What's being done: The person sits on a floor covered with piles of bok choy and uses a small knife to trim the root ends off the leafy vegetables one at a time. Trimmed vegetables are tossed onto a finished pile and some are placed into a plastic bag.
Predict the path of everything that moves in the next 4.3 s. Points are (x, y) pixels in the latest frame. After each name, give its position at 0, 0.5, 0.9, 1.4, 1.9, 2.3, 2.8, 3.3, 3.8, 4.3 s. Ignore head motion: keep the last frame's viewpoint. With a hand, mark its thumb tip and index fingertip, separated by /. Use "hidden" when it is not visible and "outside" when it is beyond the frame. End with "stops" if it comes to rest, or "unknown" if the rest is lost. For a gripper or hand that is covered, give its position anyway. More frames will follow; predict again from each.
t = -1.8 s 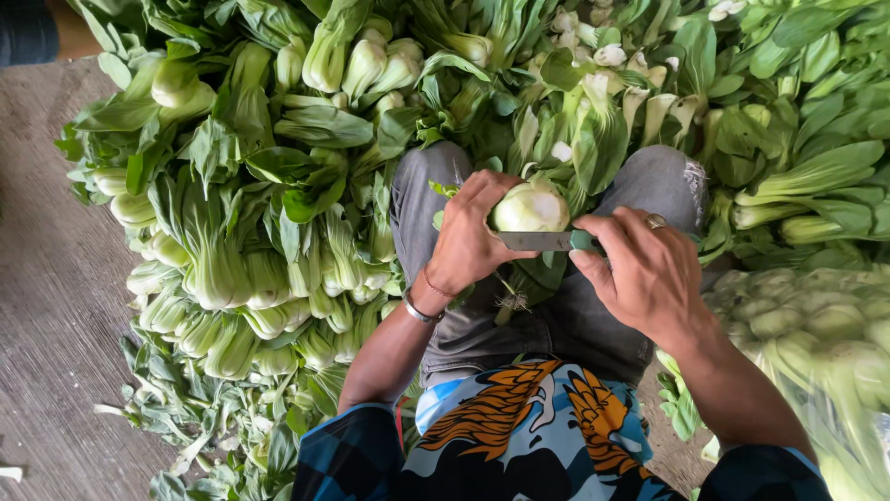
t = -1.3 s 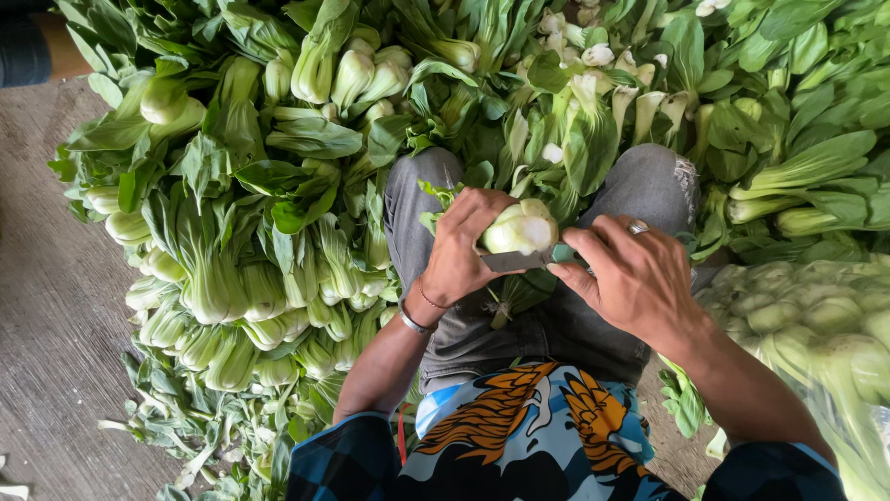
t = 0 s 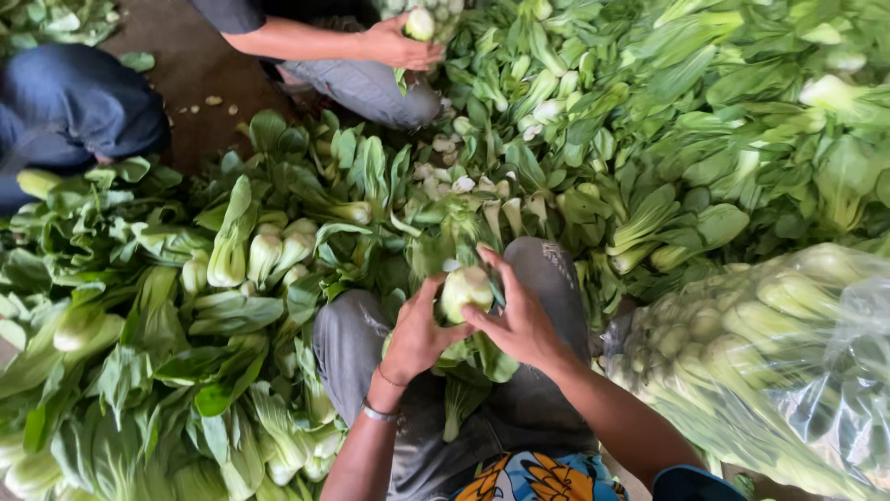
small knife with green handle: (494, 283) (538, 253) (512, 303) (610, 290) (539, 303) (492, 318) (474, 363) (465, 374) (485, 348) (480, 336)
bok choy head: (466, 296) (450, 312) (467, 322) hidden hidden hidden hidden hidden hidden hidden
bok choy head: hidden hidden hidden hidden (291, 428) (270, 434) (437, 344) (447, 360) (446, 377) (449, 342)
left hand: (478, 328)/(447, 268) (460, 342)/(441, 284) (459, 355)/(434, 297) (300, 403)/(254, 417) (317, 436)/(269, 452) (303, 432)/(241, 438) (468, 371)/(417, 325) (468, 393)/(430, 341) (467, 397)/(428, 353) (471, 364)/(434, 317)
right hand: (464, 309)/(487, 252) (509, 277)/(523, 238) (498, 314)/(504, 281) (633, 274)/(606, 273) (532, 294)/(518, 287) (478, 327)/(467, 312) (478, 375)/(490, 346) (469, 392)/(481, 357) (488, 363)/(500, 339) (447, 373)/(463, 321)

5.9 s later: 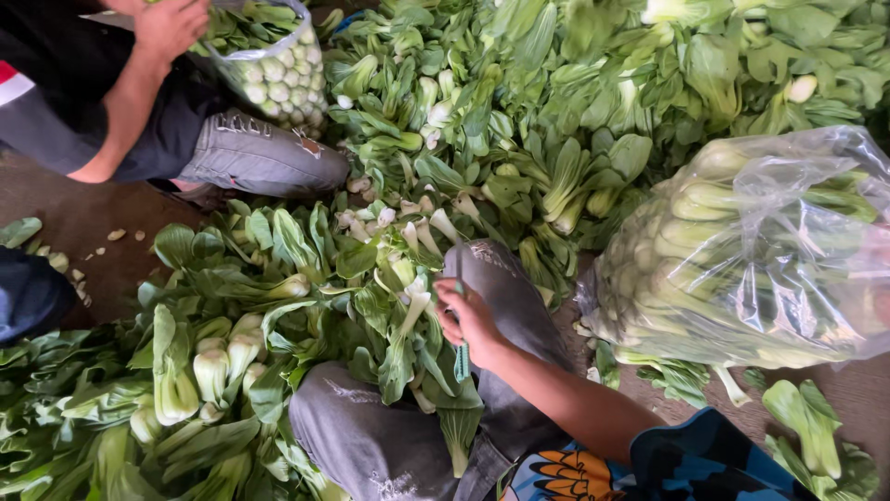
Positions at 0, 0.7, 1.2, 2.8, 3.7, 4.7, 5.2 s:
small knife with green handle: (460, 327) (455, 323) (428, 327) (421, 426) (527, 199) (469, 291) (460, 310)
bok choy head: hidden (308, 470) (305, 449) (404, 434) (458, 183) hidden hidden
right hand: (443, 292)/(437, 286) (433, 318)/(424, 308) (413, 336)/(405, 325) (424, 431)/(427, 395) (504, 157)/(501, 165) (444, 285)/(442, 276) (435, 305)/(433, 299)

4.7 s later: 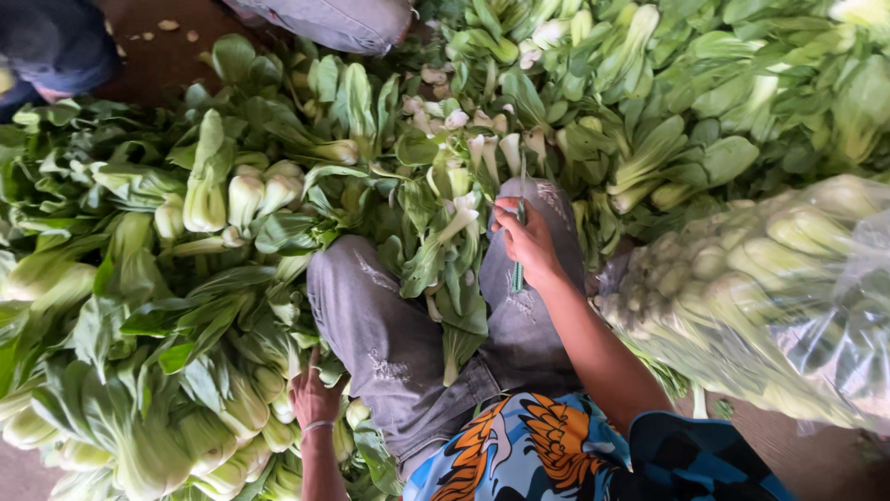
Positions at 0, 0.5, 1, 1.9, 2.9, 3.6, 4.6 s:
small knife with green handle: (520, 230) (502, 244) (490, 252) (500, 266) (456, 264) (537, 286) (474, 263)
bok choy head: hidden hidden hidden hidden (281, 435) (502, 235) (430, 293)
left hand: (350, 377)/(315, 346) (324, 370)/(302, 371) (328, 353)/(293, 393) (322, 353)/(292, 378) (325, 470)/(277, 473) (468, 288)/(450, 231) (443, 325)/(418, 258)
right hand: (499, 213)/(499, 204) (481, 229)/(480, 222) (466, 243)/(464, 237) (479, 237)/(474, 235) (438, 273)/(435, 263) (523, 203)/(483, 205) (458, 294)/(453, 260)

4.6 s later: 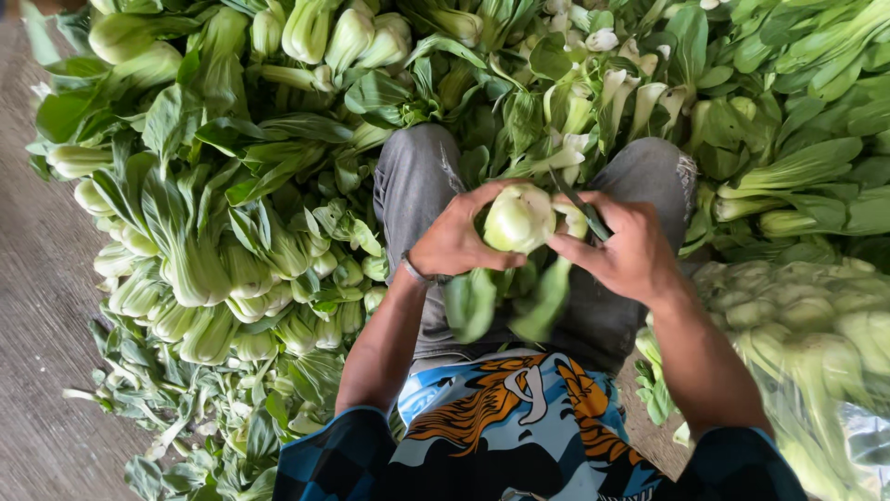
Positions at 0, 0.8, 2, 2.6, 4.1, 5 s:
small knife with green handle: (587, 212) (555, 248) (557, 266) (557, 247) (629, 203) (591, 209)
bok choy head: (519, 223) (518, 222) (512, 261) (530, 257) hidden hidden
bok choy head: hidden hidden hidden hidden (297, 252) (400, 182)
left hand: (519, 261)/(522, 182) (539, 267)/(518, 191) (539, 302)/(506, 229) (544, 297)/(531, 206) (304, 251)/(289, 272) (405, 211)/(352, 169)
right hand: (554, 238)/(564, 199) (554, 264)/(581, 239) (556, 270)/(582, 250) (520, 284)/(538, 224) (648, 173)/(619, 179) (578, 211)/(566, 198)

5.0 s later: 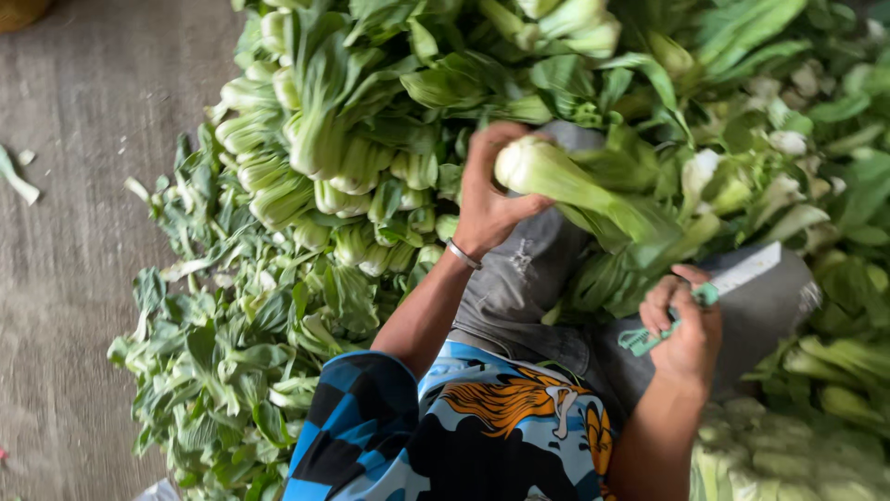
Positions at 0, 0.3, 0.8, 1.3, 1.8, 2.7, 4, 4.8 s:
small knife with green handle: (701, 296) (810, 363) (680, 325) (661, 323) (759, 296) (780, 383) (697, 336) (856, 317)
bok choy head: (556, 175) (608, 204) (654, 290) (629, 280) (620, 299) hidden hidden hidden
bok choy head: (317, 139) (317, 139) (317, 139) (317, 139) (317, 139) (317, 139) (613, 245) (629, 303)
left hand: (546, 202)/(519, 140) (605, 237)/(575, 169) (649, 348)/(691, 254) (625, 313)/(645, 255) (622, 322)/(635, 272) (402, 174)/(355, 174) (620, 291)/(617, 201) (607, 333)/(645, 264)
right hand: (687, 291)/(682, 273) (757, 325)/(785, 320) (631, 308)/(654, 280) (652, 330)/(681, 329) (746, 292)/(737, 296) (816, 383)/(791, 353) (686, 350)/(730, 331) (767, 341)/(779, 294)

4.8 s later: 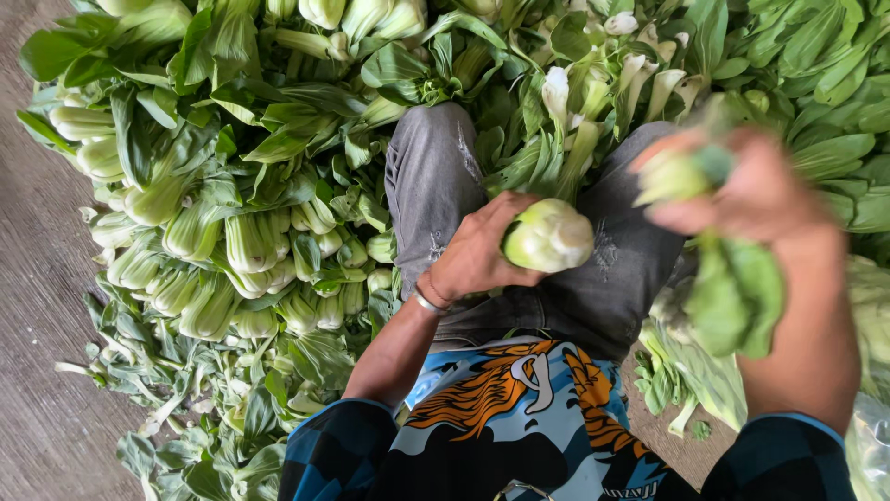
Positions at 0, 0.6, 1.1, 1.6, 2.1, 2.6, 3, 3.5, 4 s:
small knife with green handle: (712, 156) (562, 254) (557, 268) (654, 168) (575, 234) (804, 274) (706, 204) (629, 189) (569, 256)
bok choy head: (548, 237) (527, 218) (522, 237) (517, 252) (531, 229) hidden hidden hidden hidden
bok choy head: (253, 241) (253, 241) (253, 241) (253, 241) (253, 241) (253, 241) (232, 242) (285, 184) (520, 213)
left hand: (540, 274)/(536, 197) (532, 253)/(505, 180) (522, 264)/(507, 202) (528, 293)/(494, 190) (539, 217)/(513, 167) (325, 235)/(313, 238) (261, 223)/(221, 247) (372, 192)/(252, 160) (535, 259)/(497, 173)
right hand: (656, 215)/(647, 167) (573, 270)/(598, 239) (565, 289)/(585, 256) (664, 178)/(675, 180) (541, 265)/(543, 222) (867, 250)/(831, 233) (741, 177)/(716, 184) (613, 193)/(599, 177) (572, 275)/(594, 237)

